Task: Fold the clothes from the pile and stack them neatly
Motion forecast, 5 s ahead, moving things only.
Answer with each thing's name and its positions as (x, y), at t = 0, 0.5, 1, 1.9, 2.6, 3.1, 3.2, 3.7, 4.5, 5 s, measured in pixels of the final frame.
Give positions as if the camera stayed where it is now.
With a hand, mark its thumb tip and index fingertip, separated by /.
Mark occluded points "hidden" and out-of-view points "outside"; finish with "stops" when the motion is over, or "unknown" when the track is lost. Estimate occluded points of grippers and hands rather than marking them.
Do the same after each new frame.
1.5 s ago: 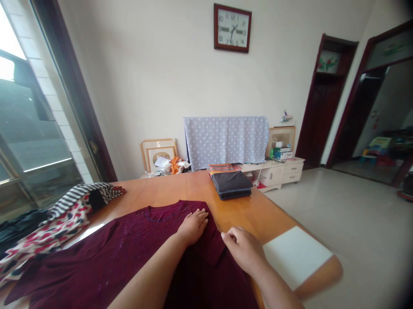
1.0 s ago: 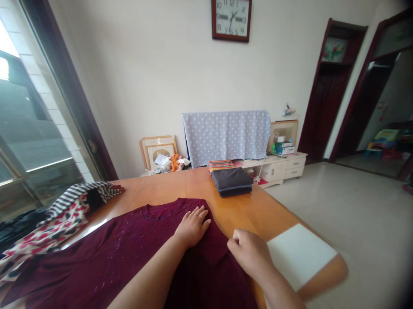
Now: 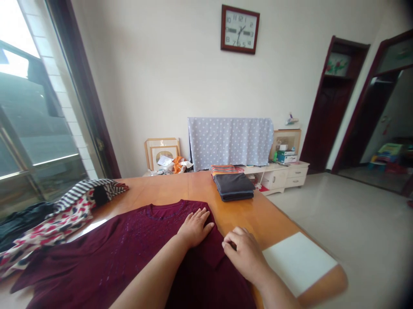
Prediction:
maroon short-sleeved shirt: (143, 268) (148, 295) (145, 303) hidden (115, 308) (133, 298) (135, 297) (150, 277) (162, 267) (163, 265)
left hand: (213, 225)/(211, 213) (179, 224)/(178, 216) (49, 250)/(48, 248) unknown
right hand: (227, 243)/(227, 248) (225, 244)/(226, 249) (220, 238)/(220, 238) (178, 240)/(182, 245) (130, 222)/(125, 237) (133, 244)/(135, 232) (139, 240)/(141, 232) (187, 211)/(187, 210) (200, 214)/(201, 211) (195, 205)/(196, 201)

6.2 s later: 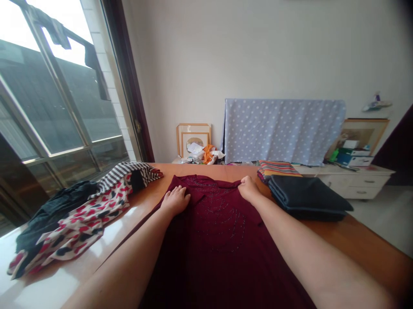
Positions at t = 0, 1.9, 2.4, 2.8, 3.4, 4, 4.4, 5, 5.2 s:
maroon short-sleeved shirt: (210, 245) (206, 242) (203, 240) (211, 235) (204, 244) (201, 250) (202, 248) (207, 245) (207, 245)
left hand: (190, 195)/(186, 188) (48, 308)/(61, 300) outside outside outside unknown
right hand: (241, 187)/(241, 182) outside outside outside outside outside outside outside outside

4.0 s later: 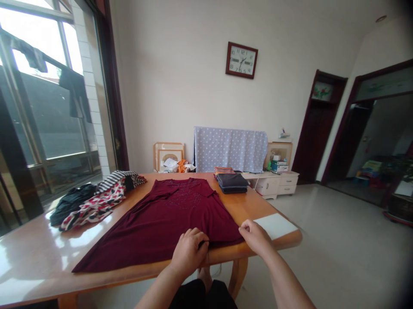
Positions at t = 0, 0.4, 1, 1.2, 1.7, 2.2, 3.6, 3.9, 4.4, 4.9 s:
maroon short-sleeved shirt: (177, 215) (178, 214) (181, 214) (181, 214) (181, 214) (181, 214) (181, 214) (181, 214) (184, 211) (186, 212)
left hand: (205, 243)/(208, 245) (203, 243)/(204, 247) (163, 226)/(166, 227) (143, 234)/(137, 228) (135, 242)/(128, 233) (144, 238)/(134, 228) (153, 191)/(152, 193) (160, 186)/(160, 185) (165, 183)/(163, 178) (166, 185)/(164, 182)
right hand: (243, 229)/(244, 232) (246, 236)/(242, 235) (235, 219)/(232, 218) (226, 222)/(224, 216) (223, 231)/(225, 221) (228, 227)/(229, 219) (209, 193)/(208, 192) (205, 184)/(204, 184) (199, 179)/(200, 176) (200, 182)/(199, 180)

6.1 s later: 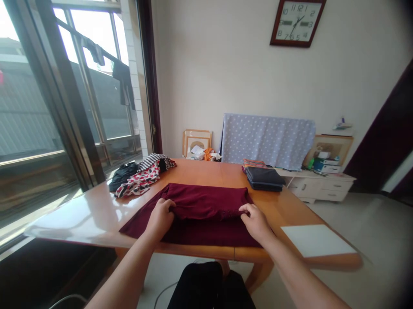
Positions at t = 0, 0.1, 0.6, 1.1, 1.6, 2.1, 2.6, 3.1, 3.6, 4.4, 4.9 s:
left hand: (170, 212)/(176, 206) (168, 216)/(175, 210) (164, 230)/(172, 221) (174, 236)/(178, 233) (172, 226)/(170, 231) (156, 216)/(155, 213) (162, 212)/(164, 209) (161, 198)/(162, 200) (159, 194)/(162, 195) (167, 190)/(169, 187) (164, 185)/(163, 184)
right hand: (245, 215)/(240, 211) (246, 220)/(240, 214) (250, 237)/(242, 227) (241, 239)/(234, 235) (243, 238)/(243, 242) (244, 231)/(242, 233) (242, 229)/(240, 232) (229, 217)/(227, 222) (187, 207)/(184, 212) (181, 220)/(177, 219) (182, 219)/(178, 218)

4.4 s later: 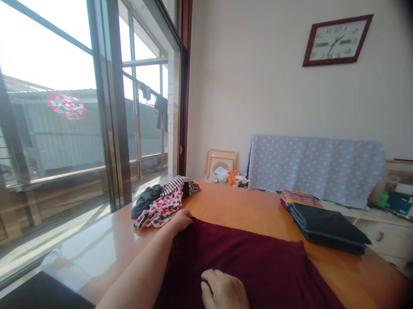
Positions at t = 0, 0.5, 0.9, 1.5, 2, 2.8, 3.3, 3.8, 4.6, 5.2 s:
maroon short-sleeved shirt: (242, 270) (241, 268) (240, 270) (244, 279) (245, 289) (245, 289) (245, 289) (250, 282) (254, 266) (252, 266)
left hand: (191, 224)/(193, 220) (187, 216)/(187, 215) (189, 218)/(186, 222) (190, 230)/(185, 235) (189, 233)/(186, 233) (203, 249)/(196, 234) (221, 243)/(217, 233) (308, 265)/(304, 262) (291, 246)/(292, 250) (311, 263)/(307, 264)
right hand: (208, 286)/(203, 282) (210, 285)/(204, 282) (210, 284)/(204, 283) (209, 283)/(204, 284) (209, 283)/(205, 285) (229, 288)/(225, 284) (299, 308)/(297, 308) (338, 290)/(327, 285) (327, 248)/(325, 247) (308, 236)/(306, 237)

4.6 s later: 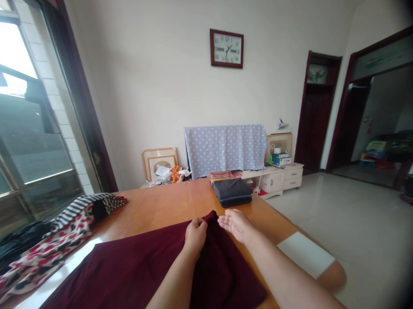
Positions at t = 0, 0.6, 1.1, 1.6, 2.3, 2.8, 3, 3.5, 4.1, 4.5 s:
maroon short-sleeved shirt: (155, 270) (158, 269) (156, 269) (154, 273) (144, 284) (143, 304) (143, 304) (143, 304) outside outside
left hand: (204, 225)/(206, 227) (216, 231)/(215, 233) (213, 231)/(217, 233) (209, 229)/(214, 229) (203, 219)/(207, 225) (181, 242)/(182, 248) (148, 267)/(151, 271) outside/(121, 289) (217, 301)/(215, 289) (216, 284)/(214, 280)
right hand: (225, 213)/(224, 213) (217, 209)/(217, 210) (217, 214)/(217, 208) (216, 220)/(210, 215) (211, 255)/(207, 240) (212, 258)/(208, 244) (213, 259)/(209, 244) (209, 273)/(209, 255) (236, 268)/(242, 271) (216, 245)/(219, 252)

